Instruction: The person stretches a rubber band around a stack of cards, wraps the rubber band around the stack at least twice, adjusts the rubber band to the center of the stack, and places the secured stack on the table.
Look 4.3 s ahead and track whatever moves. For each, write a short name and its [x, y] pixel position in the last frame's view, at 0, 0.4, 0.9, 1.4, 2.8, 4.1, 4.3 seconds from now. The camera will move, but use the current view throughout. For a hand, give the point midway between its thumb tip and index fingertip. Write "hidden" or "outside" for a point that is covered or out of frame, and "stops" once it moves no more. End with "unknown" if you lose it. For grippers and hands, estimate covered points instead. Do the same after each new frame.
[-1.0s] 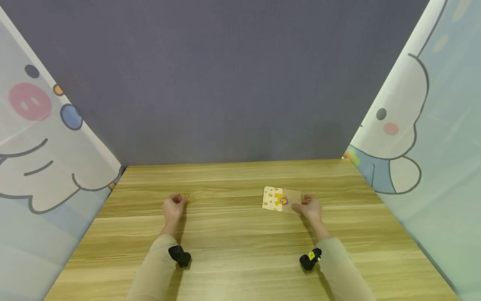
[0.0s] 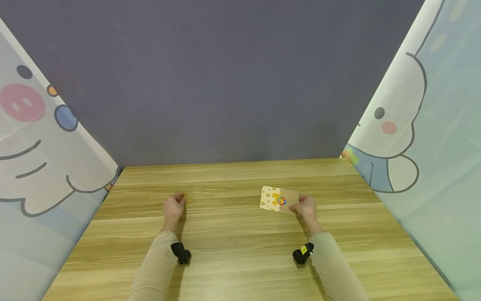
stack of cartoon cards: [280, 200] [280, 199] [280, 199] [280, 200] [281, 197] [266, 197] [267, 197]
yellow rubber band: [186, 199] [186, 200] [188, 202] [195, 202] [217, 212] [226, 206] [229, 206]
left hand: [179, 200] [180, 203] [182, 205] [190, 203] [213, 210] [228, 213] [229, 210]
right hand: [296, 209] [296, 209] [297, 208] [298, 205] [300, 203] [288, 202] [288, 202]

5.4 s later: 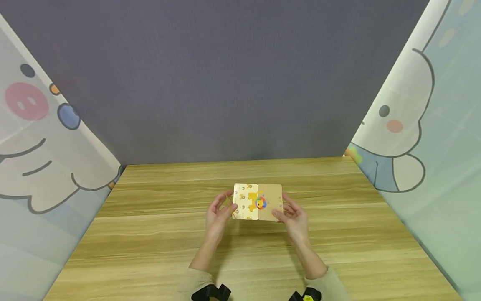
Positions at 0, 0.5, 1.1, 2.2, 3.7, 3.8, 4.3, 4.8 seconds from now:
stack of cartoon cards: [258, 201] [251, 215] [248, 224] [247, 228] [255, 220] [254, 218] [257, 211] [259, 207]
yellow rubber band: [232, 201] [231, 209] [228, 212] [225, 232] [233, 219] [233, 218] [238, 207] [240, 202]
left hand: [232, 203] [232, 192] [226, 177] [238, 204] [235, 215] [235, 216] [244, 221] [245, 218]
right hand: [279, 206] [272, 215] [269, 223] [267, 228] [277, 222] [277, 221] [280, 219] [283, 217]

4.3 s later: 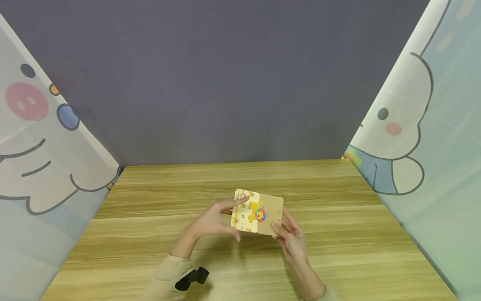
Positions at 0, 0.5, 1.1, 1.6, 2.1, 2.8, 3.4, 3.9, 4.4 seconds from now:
stack of cartoon cards: [257, 212] [259, 209] [253, 206] [255, 200] [254, 199] [252, 199] stops
yellow rubber band: [238, 209] [240, 204] [234, 203] [237, 197] [237, 197] [234, 198] stops
left hand: [244, 222] [245, 219] [222, 209] [224, 213] [227, 217] [232, 218] [239, 220] [234, 220] [238, 223]
right hand: [280, 221] [283, 219] [277, 212] [278, 207] [277, 204] [274, 201] [272, 203] stops

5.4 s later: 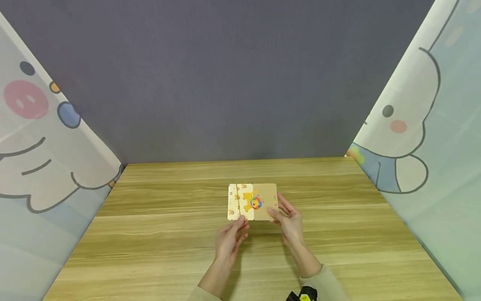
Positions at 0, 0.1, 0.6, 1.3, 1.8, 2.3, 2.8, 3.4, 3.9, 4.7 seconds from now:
yellow rubber band: [238, 201] [238, 202] [240, 203] [241, 207] stops
left hand: [244, 223] [246, 224] [244, 231] [233, 212] [231, 198] [235, 197] stops

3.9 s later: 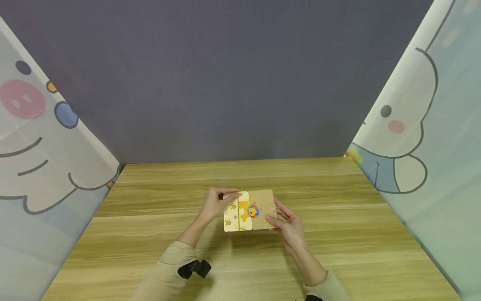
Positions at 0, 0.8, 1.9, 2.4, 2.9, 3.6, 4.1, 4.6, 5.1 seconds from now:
stack of cartoon cards: [250, 211] [250, 209] [251, 206] [254, 201] [253, 199] [253, 199] [253, 201] [256, 200] [252, 201]
yellow rubber band: [239, 212] [239, 210] [241, 207] [243, 201] stops
left hand: [238, 196] [237, 195] [233, 193] [233, 210] [240, 224] [242, 218] [248, 219] [244, 218] [249, 219]
right hand: [271, 212] [272, 211] [272, 209] [275, 205] [275, 203] [274, 202] [274, 202] [277, 204] [272, 204]

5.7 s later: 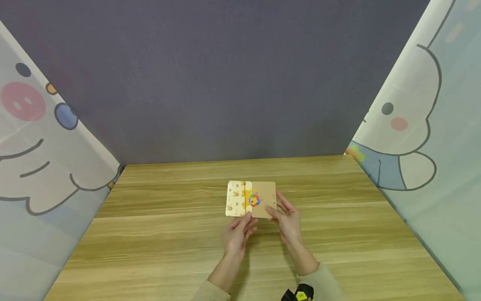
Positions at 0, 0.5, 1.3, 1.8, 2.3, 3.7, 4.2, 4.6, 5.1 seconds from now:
stack of cartoon cards: [251, 199] [253, 199] [255, 202] [254, 205] [254, 206] [253, 205] [250, 209] stops
yellow rubber band: [245, 199] [247, 199] [249, 202] [248, 206] [247, 207] stops
left hand: [249, 217] [254, 220] [250, 217] [242, 194] [243, 188] [246, 192] [248, 196] stops

